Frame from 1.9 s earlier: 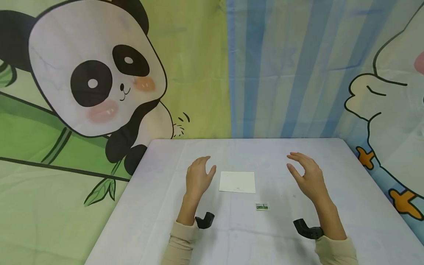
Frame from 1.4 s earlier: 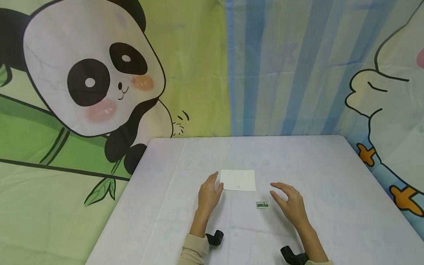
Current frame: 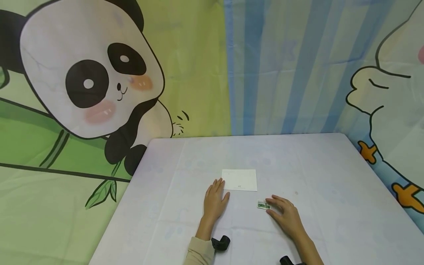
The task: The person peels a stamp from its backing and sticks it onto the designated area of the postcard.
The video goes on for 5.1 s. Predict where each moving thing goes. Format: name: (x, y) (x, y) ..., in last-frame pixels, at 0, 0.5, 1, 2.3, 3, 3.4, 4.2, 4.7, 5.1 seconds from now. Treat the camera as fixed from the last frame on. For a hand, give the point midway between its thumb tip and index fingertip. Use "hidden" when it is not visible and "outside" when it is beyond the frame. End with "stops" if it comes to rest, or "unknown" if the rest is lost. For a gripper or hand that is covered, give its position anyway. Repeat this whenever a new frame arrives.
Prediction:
right hand: (266, 207) (266, 209) (266, 209) (268, 205) (269, 202) (265, 202) (262, 203) (261, 201) (257, 202)

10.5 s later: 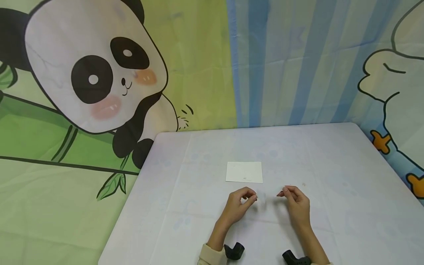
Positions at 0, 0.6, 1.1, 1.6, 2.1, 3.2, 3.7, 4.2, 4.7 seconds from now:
small green and white stamp: (261, 197) (261, 197) (260, 196) (259, 194) (256, 191) (258, 191) (258, 194) (258, 188) (256, 166)
clear stamp backing film: (280, 194) (290, 189) (297, 192) (299, 193) stops
left hand: (255, 197) (255, 197) (253, 196) (252, 194) (248, 193) (249, 190) (250, 192) (250, 186) (249, 165)
right hand: (282, 189) (295, 189) (305, 195) (294, 189) (265, 190) (264, 195) (264, 197) (264, 189) (261, 167)

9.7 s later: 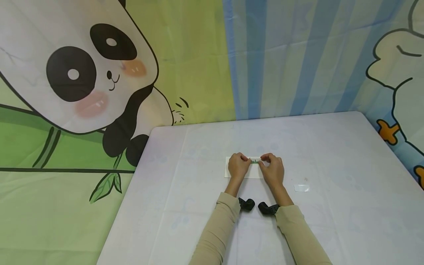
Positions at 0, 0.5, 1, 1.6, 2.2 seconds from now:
left hand: (247, 161) (247, 160) (246, 159) (243, 155) (226, 162)
right hand: (260, 160) (260, 160) (260, 160) (260, 160) (247, 161)

